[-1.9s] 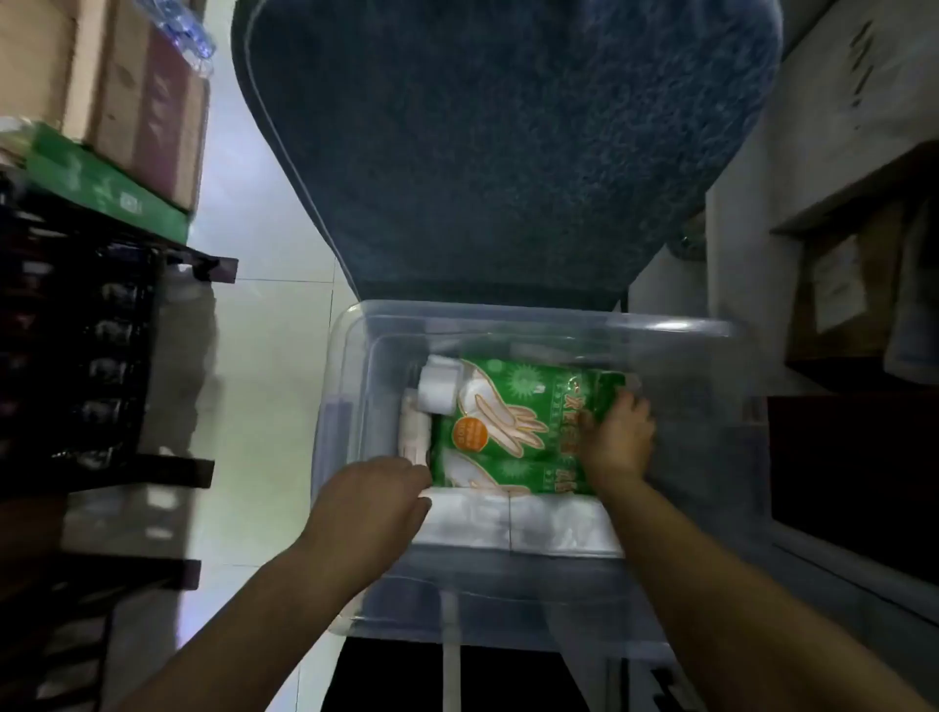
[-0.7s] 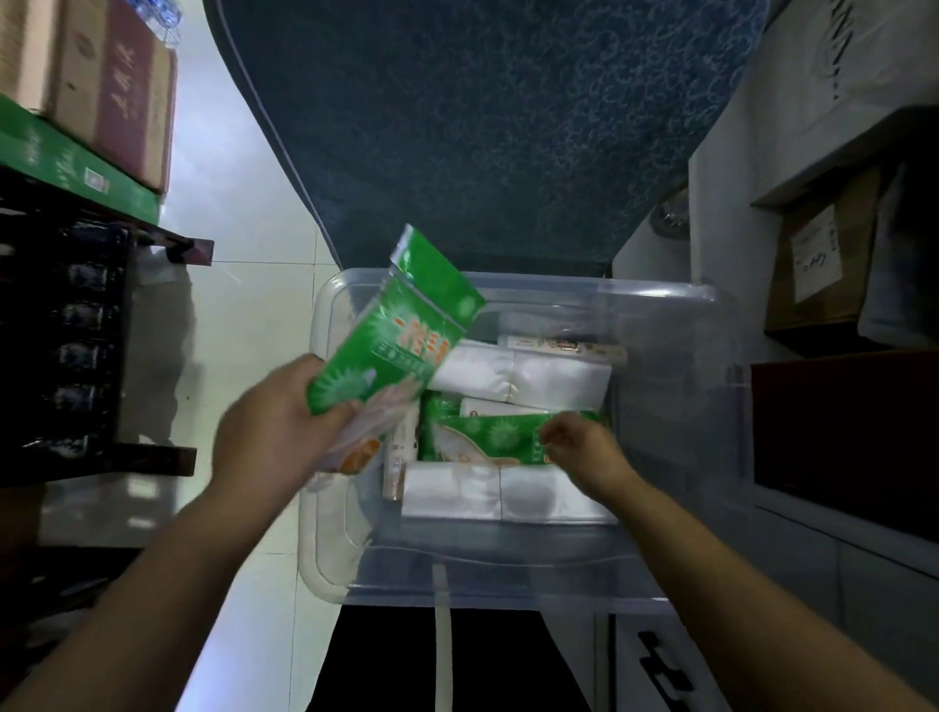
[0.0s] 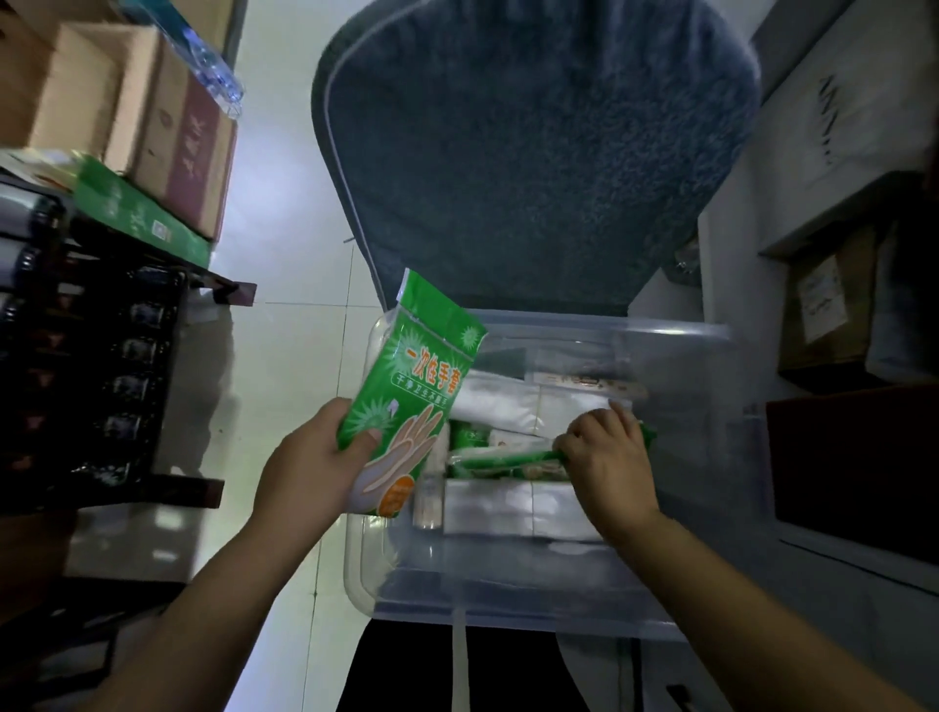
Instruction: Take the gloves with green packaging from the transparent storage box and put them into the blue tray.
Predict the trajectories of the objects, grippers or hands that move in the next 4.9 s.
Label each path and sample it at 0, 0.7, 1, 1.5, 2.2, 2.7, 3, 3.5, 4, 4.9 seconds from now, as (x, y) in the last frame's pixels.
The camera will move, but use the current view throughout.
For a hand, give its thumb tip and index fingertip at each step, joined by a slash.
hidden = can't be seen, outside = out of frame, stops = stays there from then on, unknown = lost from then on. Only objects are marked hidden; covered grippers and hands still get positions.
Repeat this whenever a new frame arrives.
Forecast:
green glove packet: (411, 393) outside hidden hidden hidden hidden hidden hidden hidden hidden
left hand: (377, 429)/(373, 426) (581, 654)/(519, 551) outside unknown
right hand: (576, 464)/(564, 452) (676, 512)/(676, 457) outside unknown

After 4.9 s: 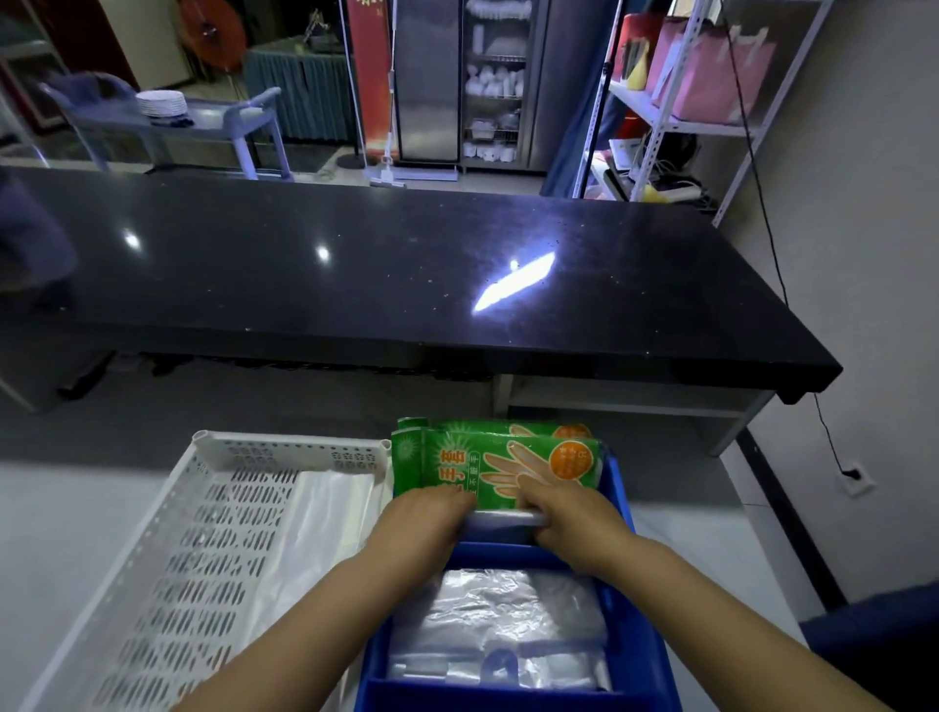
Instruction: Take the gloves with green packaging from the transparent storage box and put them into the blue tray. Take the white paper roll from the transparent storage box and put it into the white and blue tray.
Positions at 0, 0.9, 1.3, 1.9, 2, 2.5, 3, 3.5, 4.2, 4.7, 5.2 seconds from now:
green glove packet: (496, 473) (502, 475) (517, 480) (446, 504) stops
left hand: (458, 519)/(467, 516) (400, 546)/(412, 524) (321, 614)/(336, 599) outside unknown
right hand: (534, 527)/(522, 513) (596, 537)/(583, 519) (470, 508)/(460, 509) outside outside outside outside outside outside outside outside

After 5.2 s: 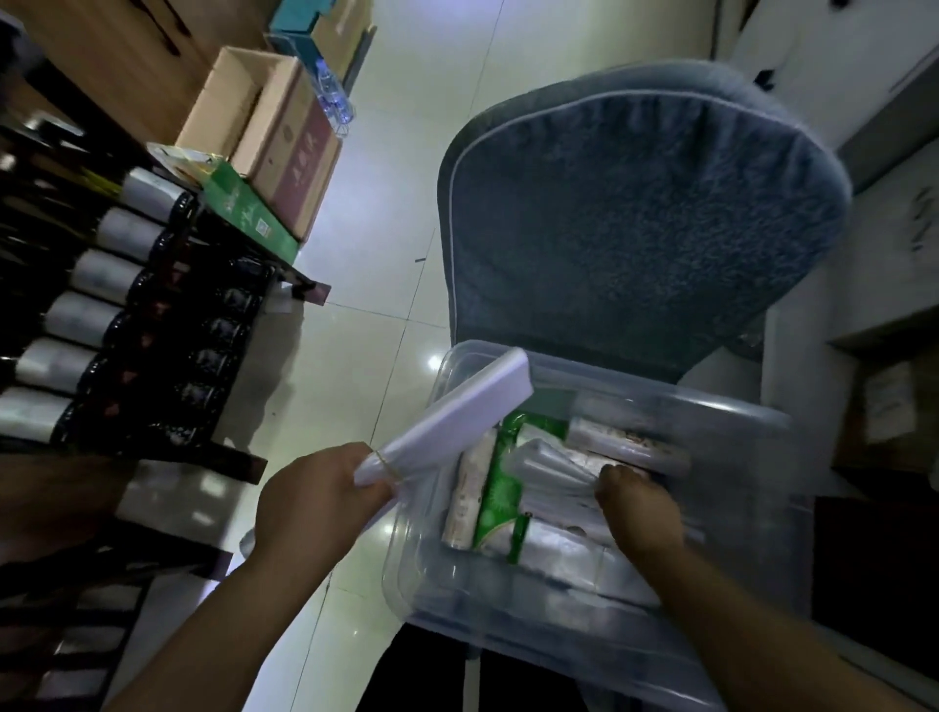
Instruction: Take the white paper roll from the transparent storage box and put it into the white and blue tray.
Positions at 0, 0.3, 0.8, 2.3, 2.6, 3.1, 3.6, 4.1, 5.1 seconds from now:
banded white bag bundle: (389, 461) (406, 471) outside hidden hidden hidden hidden hidden hidden
banded white bag bundle: (587, 482) (681, 508) outside hidden hidden hidden outside hidden hidden
left hand: (381, 471)/(372, 481) (408, 479)/(392, 486) outside unknown
right hand: (611, 492)/(609, 501) (706, 551)/(721, 579) unknown

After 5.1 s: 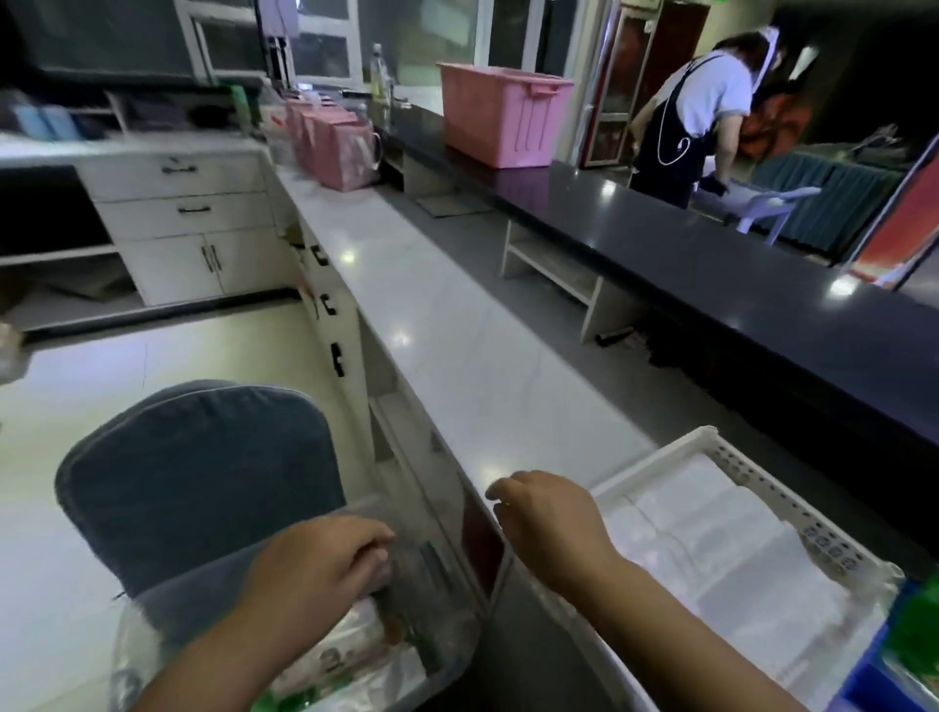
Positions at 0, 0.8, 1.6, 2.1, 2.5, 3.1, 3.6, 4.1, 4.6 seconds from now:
white roll with printed label: (335, 646) (335, 646) (312, 659) (266, 645) (252, 634) (249, 654) (192, 623) (172, 634) outside
white roll with printed label: hidden (346, 588) (346, 588) (346, 588) (338, 587) (355, 619) (332, 593) (363, 613) outside
left hand: (394, 538)/(408, 524) (20, 701)/(50, 695) (172, 690)/(180, 699) (226, 709)/(237, 658) (225, 704)/(217, 662) outside/(215, 691) (191, 661)/(174, 633) (184, 666)/(184, 623) outside/(422, 693)
right hand: (498, 502)/(484, 495) (253, 645)/(255, 635) (349, 651)/(345, 634) (285, 658)/(290, 645) (322, 566)/(332, 577) (353, 616)/(361, 589) (318, 613)/(337, 590) (327, 672)/(360, 619) outside

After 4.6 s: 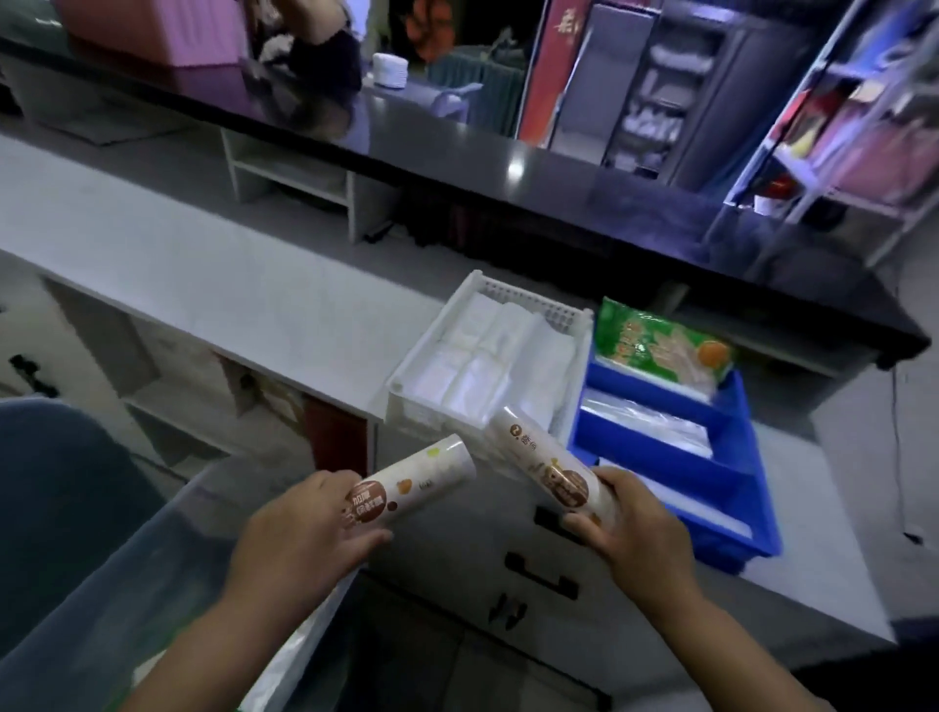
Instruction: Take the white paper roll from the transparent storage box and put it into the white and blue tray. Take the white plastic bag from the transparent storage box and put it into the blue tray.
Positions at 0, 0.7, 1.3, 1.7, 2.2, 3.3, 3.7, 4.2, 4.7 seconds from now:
white roll with printed label: (393, 487) (592, 418) (601, 381) (630, 349) (740, 415) (729, 440) (729, 440) hidden hidden
white roll with printed label: (558, 473) (665, 462) (718, 467) (718, 467) (718, 467) (718, 467) hidden hidden hidden
plain cling film roll: (690, 504) (690, 504) (669, 484) (732, 423) (826, 448) (705, 451) (679, 472) (659, 474) (659, 474)
left hand: (392, 537)/(369, 494) (567, 460)/(538, 432) (565, 423)/(538, 405) (583, 392)/(558, 378) (680, 448)/(666, 427) (612, 398)/(615, 398) (590, 414)/(598, 414) (521, 449)/(532, 450) (227, 534)/(233, 534)
right hand: (561, 522)/(584, 479) (686, 478)/(680, 451) (606, 463)/(597, 454) (699, 414)/(726, 383) (814, 421)/(866, 404) (660, 458)/(675, 381) (641, 468)/(630, 411) (607, 428)/(604, 430) (414, 461)/(417, 468)

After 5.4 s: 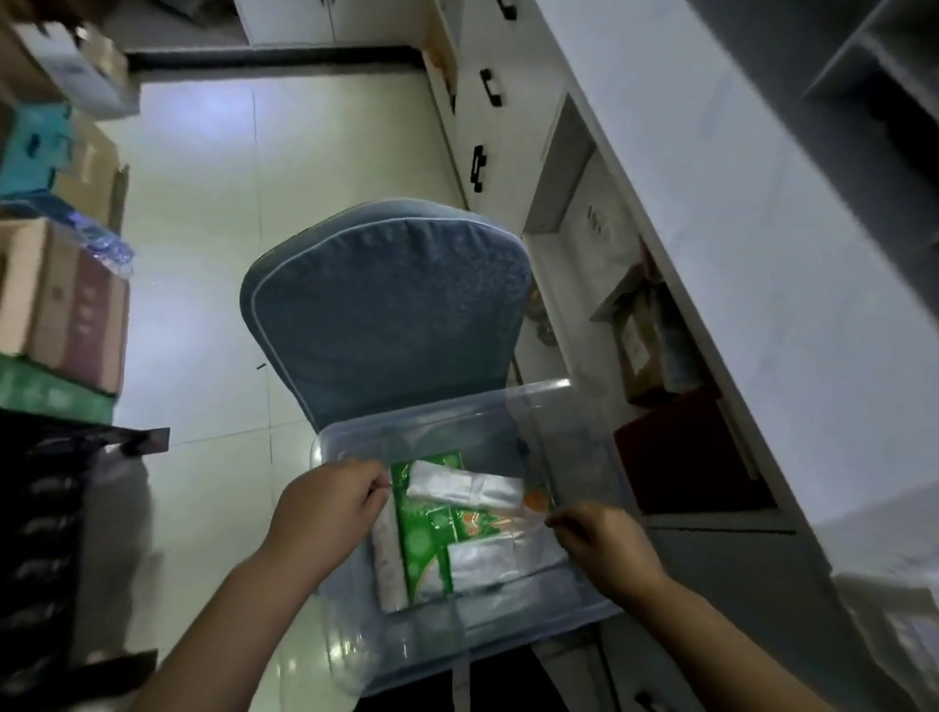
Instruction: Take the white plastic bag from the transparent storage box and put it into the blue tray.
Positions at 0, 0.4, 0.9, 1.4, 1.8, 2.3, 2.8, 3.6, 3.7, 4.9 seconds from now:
folded translucent bag bundle: (465, 487) (465, 487) (446, 482) (445, 501) (373, 491) (356, 520) (360, 492) (597, 350) (690, 349) hidden
folded translucent bag bundle: (506, 558) (506, 558) (506, 558) (506, 558) (506, 558) (504, 555) (464, 456) (738, 525) (832, 559) outside
left hand: (383, 486)/(388, 487) (373, 509)/(372, 510) (406, 536)/(407, 532) (431, 496)/(405, 484) (371, 466)/(372, 463) (349, 493)/(351, 487) (328, 452)/(333, 437) (658, 358)/(703, 374) (772, 373)/(836, 408) outside
right hand: (555, 529)/(546, 521) (499, 503)/(488, 500) (468, 495)/(458, 467) (465, 506)/(434, 499) (478, 515)/(465, 511) (512, 544)/(504, 529) (475, 464)/(482, 471) (747, 507)/(783, 551) (841, 541)/(891, 600) outside

